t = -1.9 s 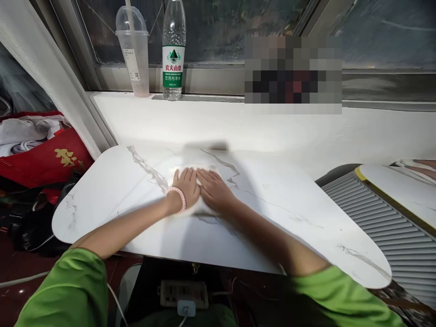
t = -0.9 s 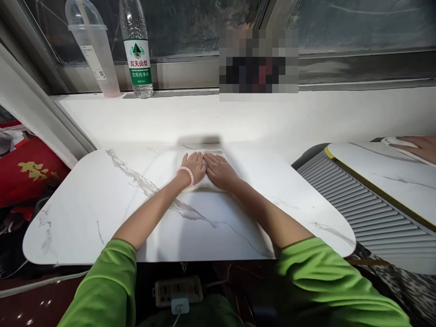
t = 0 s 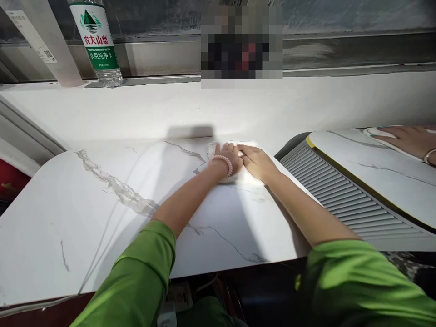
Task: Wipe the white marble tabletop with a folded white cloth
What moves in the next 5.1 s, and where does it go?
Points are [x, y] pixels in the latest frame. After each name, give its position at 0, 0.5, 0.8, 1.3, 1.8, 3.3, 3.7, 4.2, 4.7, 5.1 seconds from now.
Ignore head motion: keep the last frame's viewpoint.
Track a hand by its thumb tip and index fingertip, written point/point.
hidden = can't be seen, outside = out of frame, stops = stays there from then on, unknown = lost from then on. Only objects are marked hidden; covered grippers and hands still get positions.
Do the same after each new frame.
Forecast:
folded white cloth: [236, 163] [221, 170] [215, 219] [198, 165] [193, 178] [155, 222] [141, 205] [136, 167] [109, 244] [112, 182]
left hand: [239, 158]/[236, 147] [223, 164]/[221, 153] [222, 214]/[216, 190] [199, 161]/[198, 150] [193, 174]/[193, 161] [152, 211]/[155, 192] [138, 198]/[141, 182] [133, 162]/[137, 152] [105, 232]/[112, 209] [106, 177]/[112, 165]
right hand: [242, 156]/[233, 149] [227, 165]/[219, 154] [224, 212]/[212, 189] [202, 159]/[195, 152] [197, 173]/[193, 161] [154, 216]/[154, 194] [141, 202]/[139, 184] [137, 163]/[136, 153] [108, 241]/[109, 213] [110, 179]/[109, 168]

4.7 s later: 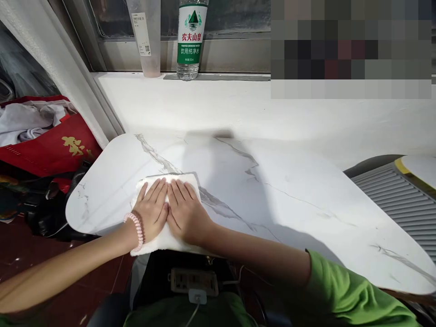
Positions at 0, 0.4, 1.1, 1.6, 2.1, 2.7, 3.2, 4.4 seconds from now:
folded white cloth: [167, 213] [164, 162] [132, 185] [118, 175] [147, 152] [173, 219] [178, 157] [217, 156]
left hand: [166, 202]/[168, 184] [161, 157]/[165, 148] [129, 178]/[134, 166] [116, 168]/[122, 158] [144, 146]/[148, 139] [173, 209]/[172, 189] [175, 152]/[178, 144] [216, 152]/[216, 144]
right hand: [168, 209]/[167, 187] [165, 159]/[164, 150] [131, 182]/[134, 166] [116, 174]/[122, 158] [147, 148]/[148, 140] [174, 215]/[170, 193] [179, 154]/[177, 146] [221, 154]/[215, 146]

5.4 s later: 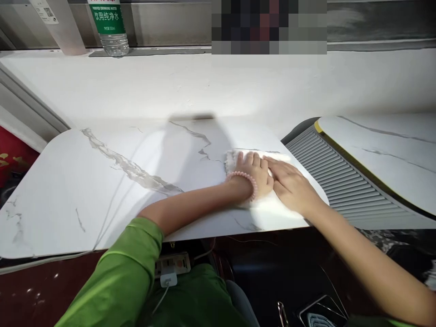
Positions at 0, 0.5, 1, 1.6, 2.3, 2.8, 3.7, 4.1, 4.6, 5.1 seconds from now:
folded white cloth: [266, 184] [227, 135] [211, 187] [201, 145] [193, 184] [181, 186] [159, 182] [151, 185] [143, 143] [127, 197]
left hand: [266, 174]/[260, 158] [229, 127]/[226, 120] [214, 179]/[212, 162] [200, 138]/[199, 128] [190, 178]/[191, 162] [178, 177]/[177, 162] [157, 177]/[159, 161] [148, 177]/[151, 163] [140, 138]/[144, 130] [122, 190]/[126, 173]
right hand: [269, 177]/[256, 159] [231, 131]/[224, 122] [216, 180]/[210, 163] [203, 140]/[195, 131] [193, 181]/[186, 162] [183, 175]/[174, 161] [162, 177]/[160, 161] [153, 178]/[150, 164] [145, 138]/[144, 132] [127, 190]/[126, 173]

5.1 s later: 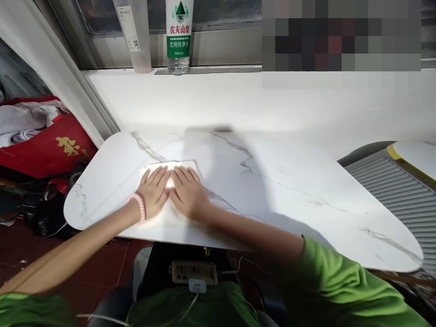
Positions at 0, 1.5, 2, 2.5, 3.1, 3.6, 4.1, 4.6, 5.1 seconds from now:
folded white cloth: [168, 193] [105, 195] [122, 157] [147, 166] [184, 181] [190, 150] [219, 211] [218, 150] [244, 188]
left hand: [166, 186]/[168, 171] [102, 189]/[113, 173] [122, 154]/[126, 145] [145, 164]/[147, 152] [184, 176]/[183, 161] [188, 145]/[191, 137] [219, 205]/[217, 184] [217, 147]/[218, 137] [248, 180]/[242, 164]
right hand: [170, 186]/[169, 170] [103, 189]/[109, 175] [124, 151]/[122, 147] [150, 159]/[147, 153] [188, 173]/[181, 163] [195, 144]/[191, 139] [222, 204]/[215, 184] [224, 146]/[216, 139] [251, 180]/[241, 164]

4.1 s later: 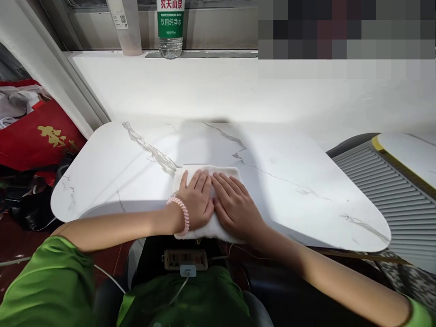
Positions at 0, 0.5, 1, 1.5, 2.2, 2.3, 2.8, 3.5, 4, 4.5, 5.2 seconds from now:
folded white cloth: [211, 203] [212, 143] [236, 180] [300, 186] [260, 148] [258, 156] [235, 201] [212, 148] [202, 205] [194, 139] [179, 205]
left hand: [211, 197]/[210, 176] [211, 139]/[211, 130] [239, 172]/[235, 156] [306, 179]/[301, 162] [266, 141]/[264, 132] [262, 149]/[261, 138] [234, 194]/[235, 176] [211, 140]/[213, 131] [203, 195]/[203, 176] [195, 135]/[195, 126] [180, 197]/[182, 175]
right hand: [213, 196]/[207, 177] [217, 138]/[210, 132] [243, 172]/[233, 156] [307, 176]/[291, 159] [270, 140]/[262, 132] [266, 148]/[259, 138] [239, 194]/[233, 173] [216, 143]/[213, 133] [205, 199]/[201, 177] [199, 135]/[195, 126] [182, 199]/[176, 178]

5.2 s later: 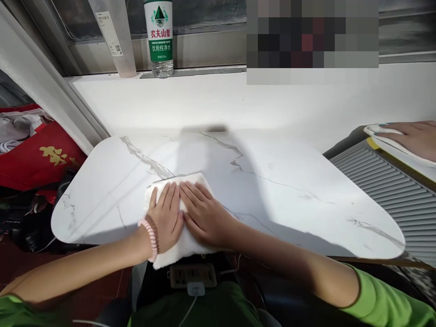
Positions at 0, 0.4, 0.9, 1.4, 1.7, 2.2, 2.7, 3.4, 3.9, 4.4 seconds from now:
folded white cloth: [180, 218] [165, 159] [160, 169] [135, 207] [132, 166] [127, 167] [92, 219] [120, 151] [127, 163] [144, 196]
left hand: [181, 209]/[181, 186] [163, 154]/[167, 144] [158, 164]/[161, 152] [132, 201]/[135, 182] [128, 162]/[131, 151] [123, 165]/[125, 154] [87, 214]/[94, 194] [117, 146]/[121, 140] [123, 161]/[128, 149] [142, 193]/[144, 175]
right hand: [183, 212]/[176, 190] [168, 156]/[165, 147] [163, 165]/[161, 153] [134, 202]/[133, 183] [131, 162]/[131, 153] [126, 165]/[125, 154] [88, 219]/[92, 195] [118, 147]/[119, 141] [126, 161]/[126, 150] [146, 194]/[140, 178]

